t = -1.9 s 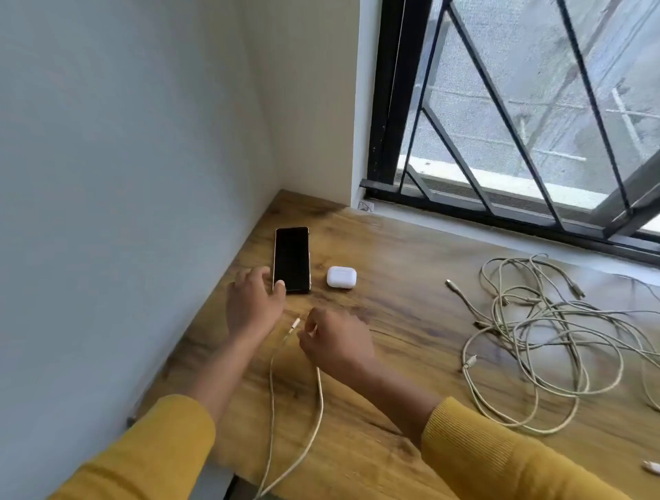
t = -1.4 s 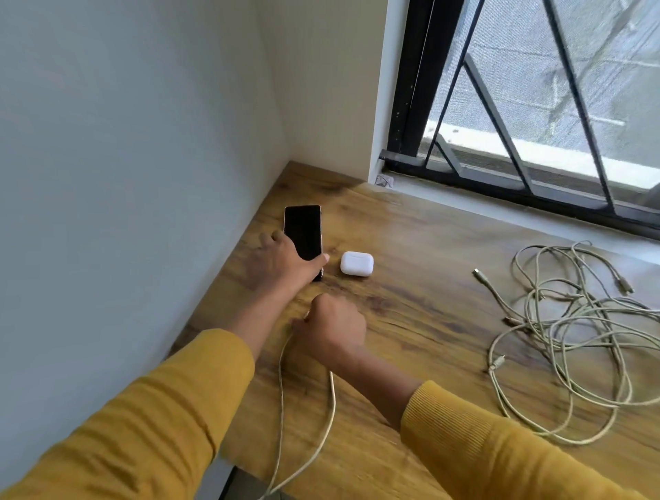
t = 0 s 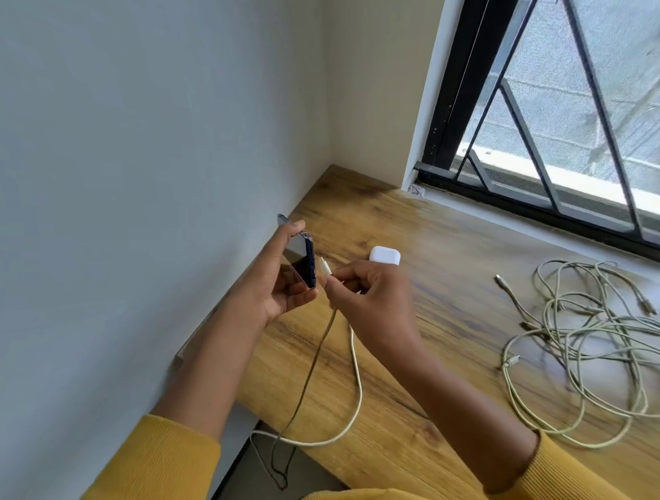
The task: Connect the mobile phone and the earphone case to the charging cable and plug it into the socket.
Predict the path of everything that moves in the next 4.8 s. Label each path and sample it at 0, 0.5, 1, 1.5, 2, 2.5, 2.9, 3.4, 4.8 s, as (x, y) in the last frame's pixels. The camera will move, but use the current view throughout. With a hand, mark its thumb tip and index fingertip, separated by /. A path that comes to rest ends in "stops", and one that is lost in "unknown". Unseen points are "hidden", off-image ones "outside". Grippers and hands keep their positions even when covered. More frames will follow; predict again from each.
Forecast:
black smartphone: (299, 255) (306, 256) (302, 244) (306, 235) (320, 239) (332, 252) stops
white earphone case: (385, 255) (385, 255) (385, 255) (385, 255) (385, 255) (385, 255) (385, 255) (385, 255) (365, 279)
yellowed charging cable: (308, 376) (326, 383) (332, 388) (330, 382) (339, 384) stops
white charging cable: (357, 412) (357, 412) (357, 412) (357, 412) (357, 412) (354, 410) (341, 398) (356, 380) (381, 394)
left hand: (307, 223)/(311, 261) (317, 229)/(316, 255) (325, 234)/(317, 255) (329, 231)/(318, 251) (340, 259)/(295, 240) (340, 282)/(300, 250) (343, 285)/(306, 263) (376, 273)/(407, 239) (365, 287)/(372, 258)
right hand: (324, 275)/(325, 285) (330, 283)/(336, 297) (333, 288)/(339, 299) (330, 278)/(339, 294) (350, 304)/(358, 301) (352, 320)/(364, 322) (359, 300)/(366, 311) (380, 298)/(388, 304) (394, 288)/(396, 283)

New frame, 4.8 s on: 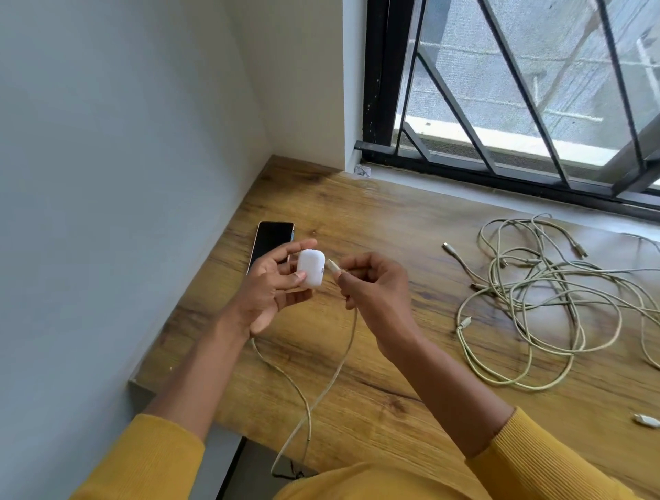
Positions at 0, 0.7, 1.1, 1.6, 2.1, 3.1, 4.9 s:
white earphone case: (310, 268) (300, 279) (302, 277) (304, 277) (321, 265) (337, 264) hidden
white charging cable: (332, 381) (331, 396) (332, 398) (336, 400) (340, 390) (338, 374) (266, 453)
left hand: (311, 277)/(316, 245) (294, 286)/(304, 257) (294, 282)/(303, 251) (298, 285)/(309, 254) (326, 286)/(323, 247) (329, 282)/(331, 248) (195, 446)/(192, 419)
right hand: (338, 273)/(340, 268) (324, 285)/(324, 285) (325, 285)/(325, 287) (321, 289)/(322, 292) (331, 286)/(337, 261) (346, 289)/(350, 275) (209, 442)/(218, 417)

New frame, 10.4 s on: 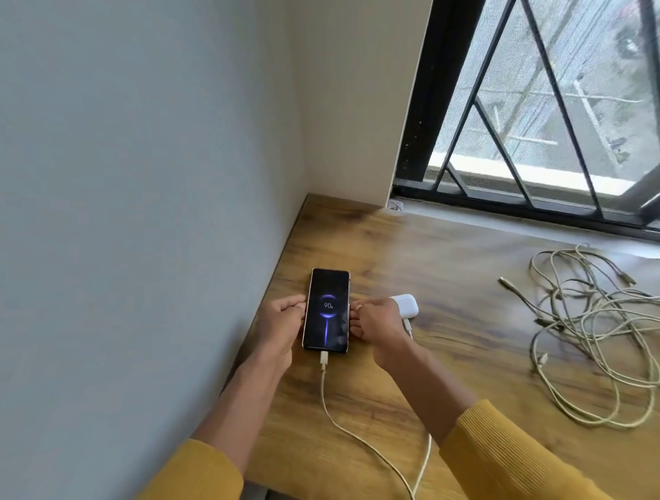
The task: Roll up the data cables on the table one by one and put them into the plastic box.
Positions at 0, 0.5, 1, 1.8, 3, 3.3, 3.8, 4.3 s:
black smartphone: (327, 309) (327, 290) (339, 262) (352, 267) (320, 301) (324, 299) (382, 367) (382, 367)
left hand: (302, 311)/(306, 299) (304, 293)/(306, 277) (303, 268)/(313, 241) (308, 263)/(316, 237) (294, 302)/(296, 290) (292, 299)/(296, 290) (374, 308)/(370, 281) (395, 323)/(392, 291)
right hand: (362, 317)/(356, 313) (355, 290)/(347, 285) (375, 261)/(359, 249) (385, 263)/(366, 256) (351, 312)/(335, 305) (348, 310)/(335, 301) (417, 304)/(403, 282) (410, 322)/(408, 298)

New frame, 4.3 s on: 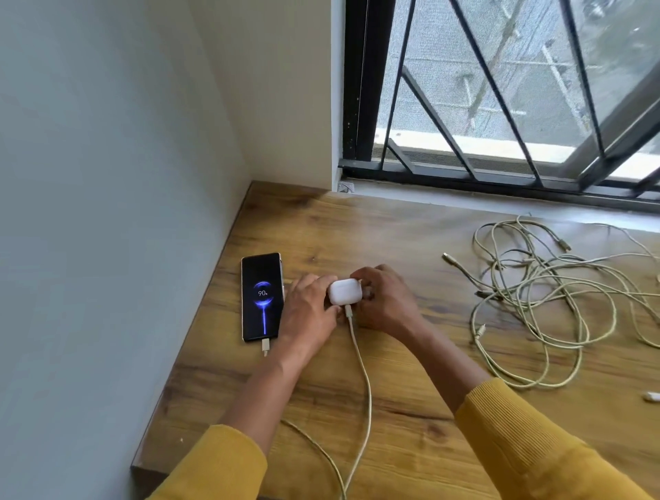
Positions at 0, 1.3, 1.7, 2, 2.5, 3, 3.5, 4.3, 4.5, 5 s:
white earphone case: (344, 292) (455, 300) (411, 282) (384, 272) (366, 252) (346, 239) (335, 261) (335, 264) stops
left hand: (338, 308)/(335, 276) (383, 312)/(374, 201) (364, 302)/(346, 181) (347, 296)/(321, 183) (340, 286)/(316, 172) (339, 269)/(326, 209) (332, 276)/(325, 246) (325, 277)/(325, 250) (325, 280)/(324, 254) (386, 293)/(390, 279)
right hand: (350, 306)/(350, 282) (429, 315)/(406, 212) (411, 304)/(384, 192) (400, 305)/(373, 193) (390, 294)/(368, 188) (361, 265)/(363, 215) (341, 275)/(346, 248) (348, 276)/(349, 252) (354, 278)/(358, 252) (414, 294)/(415, 280)

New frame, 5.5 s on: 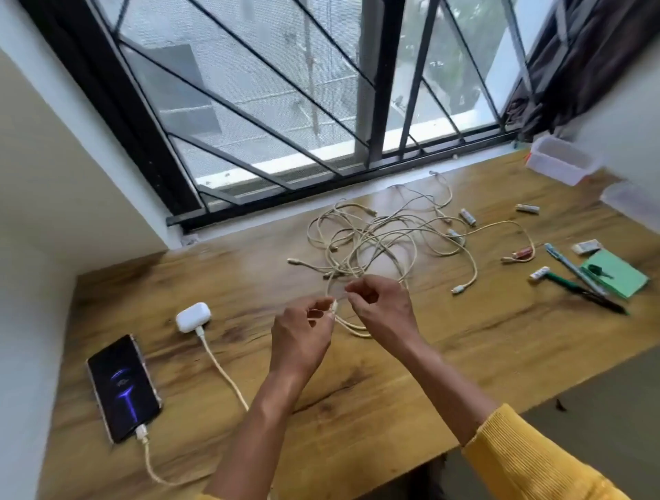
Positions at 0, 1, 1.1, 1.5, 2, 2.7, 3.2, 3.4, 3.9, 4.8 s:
beige data cable: (469, 256) (454, 246) (456, 237) (455, 244) (436, 260) (456, 227) (468, 197) (476, 192) (461, 195) (462, 187)
left hand: (330, 310)/(332, 299) (439, 288)/(444, 270) (446, 281)/(440, 255) (469, 250)/(458, 256) (418, 258)/(412, 292) (450, 202)/(451, 221) (480, 199)/(480, 224) (476, 200)/(488, 222) (448, 194)/(431, 240) (465, 187)/(450, 190)
right hand: (352, 295)/(346, 293) (461, 262)/(463, 256) (460, 247)/(465, 241) (474, 189)/(475, 190) (474, 185)/(474, 192) (473, 254)/(473, 273) (480, 188)/(461, 193) (498, 191)/(491, 179) (510, 186)/(531, 207) (474, 188)/(477, 200)

